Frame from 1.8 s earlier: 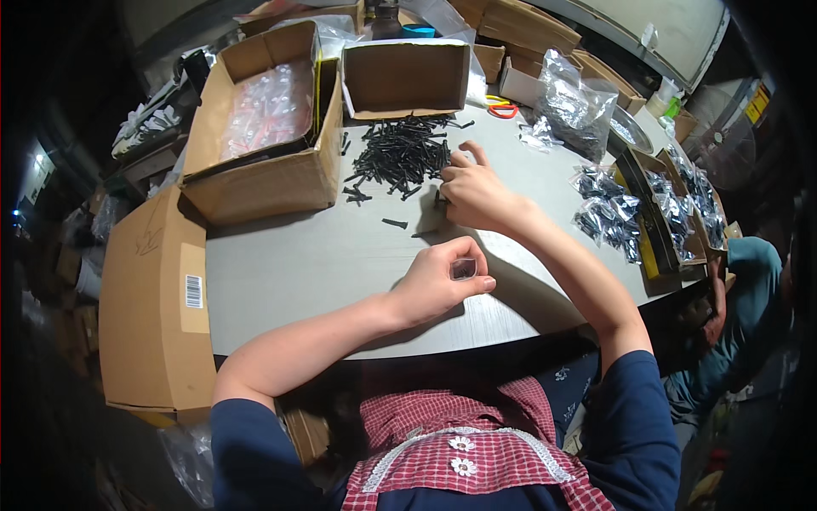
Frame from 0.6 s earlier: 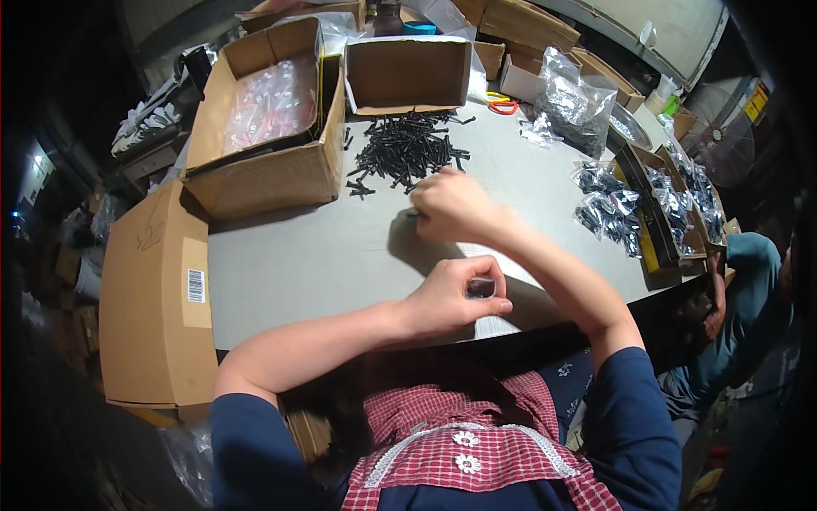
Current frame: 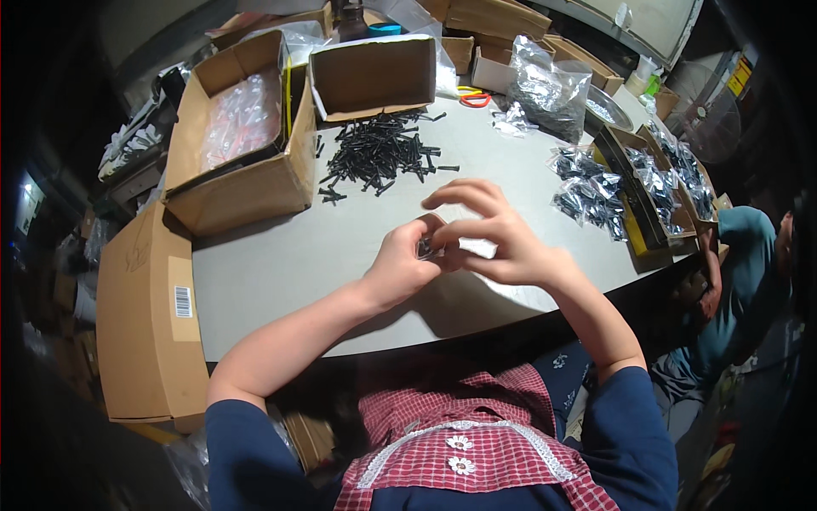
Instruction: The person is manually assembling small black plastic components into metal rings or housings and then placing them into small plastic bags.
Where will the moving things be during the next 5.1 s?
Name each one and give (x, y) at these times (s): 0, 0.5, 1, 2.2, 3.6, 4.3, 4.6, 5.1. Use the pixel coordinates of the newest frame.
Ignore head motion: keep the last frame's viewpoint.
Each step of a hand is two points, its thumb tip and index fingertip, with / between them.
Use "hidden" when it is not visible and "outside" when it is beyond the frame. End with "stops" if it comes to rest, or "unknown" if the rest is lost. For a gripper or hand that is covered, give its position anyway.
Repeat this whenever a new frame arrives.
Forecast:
small clear zip bag: (428, 247) (457, 247) (454, 244) (432, 269) hidden hidden hidden hidden
small clear zip bag: hidden hidden hidden hidden hidden (486, 178) (420, 248) (465, 210)
black L-shaped hex key: hidden hidden hidden hidden hidden (490, 178) (492, 180) (483, 201)
left hand: (454, 263)/(453, 241) (445, 247)/(447, 219) (433, 224)/(436, 219) (424, 239)/(421, 236) (424, 234)/(428, 228) (422, 220)/(424, 208) (420, 227)/(422, 209) (409, 190)/(417, 200)
right hand: (456, 251)/(447, 235) (468, 235)/(466, 226) (474, 230)/(465, 223) (444, 248)/(445, 234) (510, 163)/(513, 150) (498, 153)/(494, 160) (427, 222)/(426, 215) (477, 188)/(472, 181)

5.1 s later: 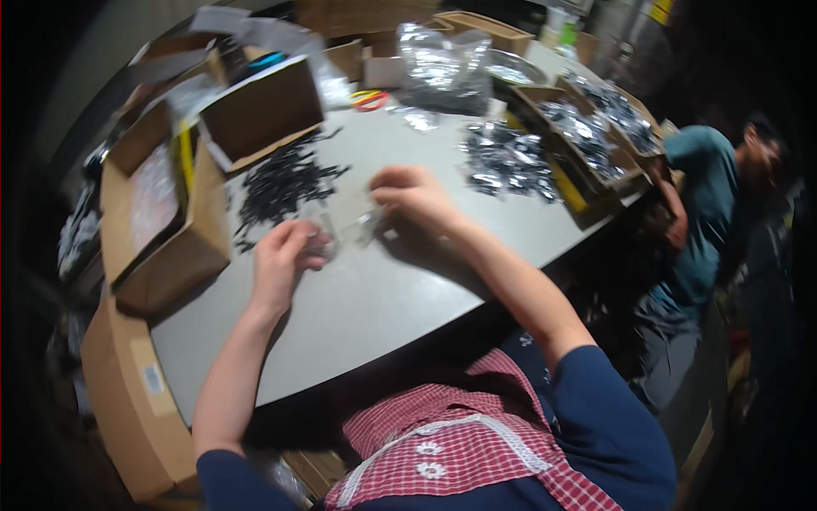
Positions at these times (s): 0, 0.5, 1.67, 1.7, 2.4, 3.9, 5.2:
small clear zip bag: (369, 225) (366, 249) (330, 265) (332, 265) (344, 269) (314, 253) (329, 273)
small clear zip bag: (318, 234) (325, 240) (263, 250) stops
black L-shaped hex key: (380, 212) hidden (327, 246) (329, 250) hidden hidden hidden
bunch of black screws: hidden hidden hidden hidden hidden (357, 203) (328, 227)
left hand: (304, 225)/(317, 231) (339, 270)/(349, 233) (340, 260)/(330, 261) (342, 263)/(333, 262) (352, 276)/(355, 262) (344, 258)/(328, 261) (362, 278)/(350, 269)
right hand: (374, 199)/(369, 193) (350, 212)/(346, 214) (365, 234)/(358, 229) (362, 239)/(354, 235) (360, 260)/(345, 252) (363, 215)/(360, 195) (338, 247)/(336, 234)

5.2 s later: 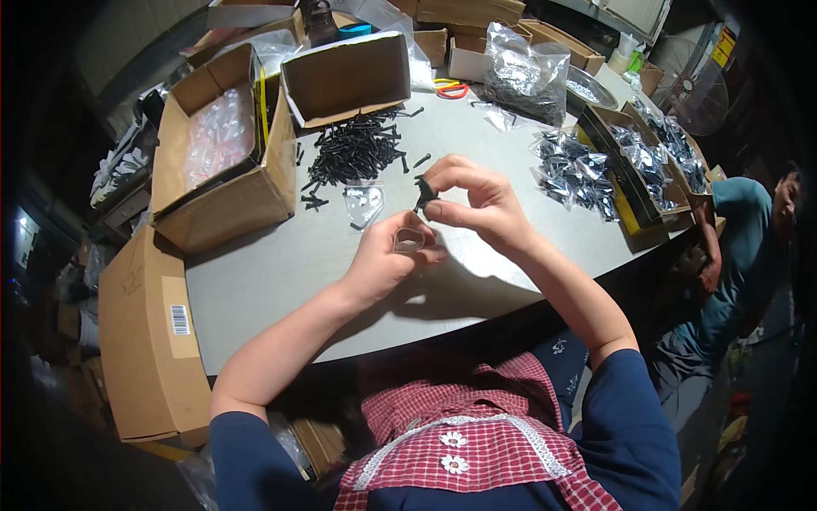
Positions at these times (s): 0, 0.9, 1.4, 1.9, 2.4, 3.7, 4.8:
small clear zip bag: (408, 240) (412, 245) (387, 243) (386, 235) (401, 239) (407, 234) (413, 241)
bunch of black screws: hidden (461, 190) (458, 198) (454, 209) hidden hidden hidden
left hand: (441, 252)/(430, 241) (445, 257)/(433, 251) (390, 193)/(398, 202) (412, 237)/(409, 233) (435, 256)/(428, 243) (439, 247)/(430, 237) (446, 250)/(434, 247)
right hand: (432, 215)/(430, 202) (467, 202)/(473, 191) (423, 213)/(425, 207) (461, 225)/(461, 214) (420, 226)/(410, 200) (428, 205)/(423, 191) (433, 155)/(439, 148)

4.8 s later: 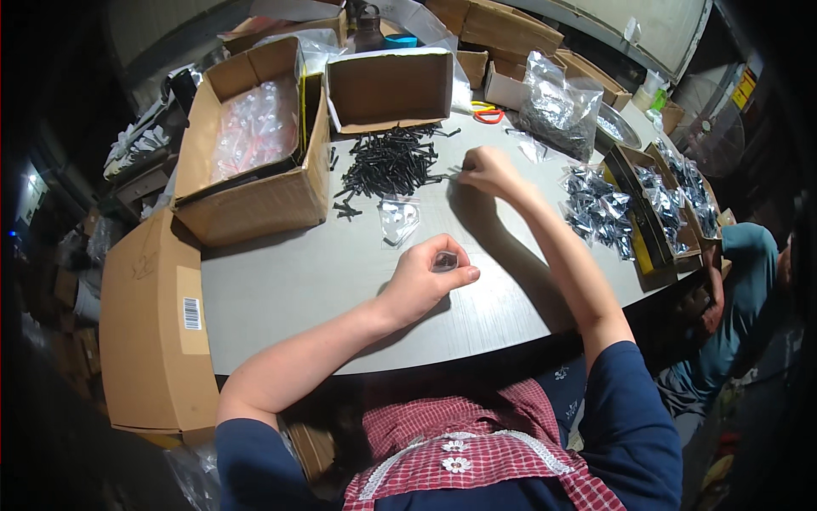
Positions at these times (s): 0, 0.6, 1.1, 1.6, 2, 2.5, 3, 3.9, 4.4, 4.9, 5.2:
small clear zip bag: (444, 262) (442, 259) (451, 276) (460, 256) (454, 265) (453, 270) hidden hidden hidden hidden hidden
small clear zip bag: (398, 220) (398, 220) (398, 220) (398, 220) (398, 220) (398, 220) (399, 224) (423, 230) (429, 265) (436, 251) (423, 240)
bunch of black screws: (457, 175) (445, 256) hidden hidden hidden hidden hidden hidden hidden hidden hidden
left hand: (476, 274)/(464, 269) (471, 271)/(461, 259) (459, 270)/(464, 249) (452, 238)/(455, 228) (450, 248)/(448, 245) (444, 244)/(442, 243) (391, 220)/(373, 218) (437, 232)/(406, 230) (436, 246)/(429, 237) (437, 268)/(442, 248) (428, 245)/(425, 227)
right hand: (464, 177)/(469, 170) (457, 270)/(445, 240) (474, 258)/(472, 245) (479, 254)/(484, 250) (465, 258)/(471, 247) (474, 269)/(476, 269) (528, 210)/(515, 210) (471, 235)/(456, 205) (456, 253)/(446, 234) (452, 267)/(440, 250) (463, 281)/(423, 247)

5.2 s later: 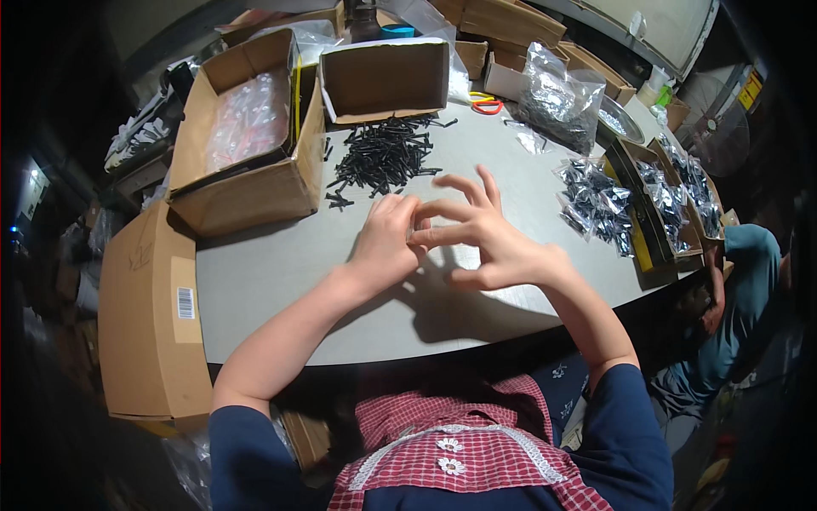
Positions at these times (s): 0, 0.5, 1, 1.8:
small clear zip bag: (416, 231) (431, 246) (426, 238) (434, 247)
bunch of black screws: hidden (442, 179) (464, 183) hidden
left hand: (425, 236)/(422, 217) (457, 261)/(435, 256) (459, 255)/(448, 243) (466, 265)/(449, 254)
right hand: (458, 273)/(418, 237) (449, 186)/(448, 174) (472, 186)/(464, 186) (465, 200)/(486, 186)

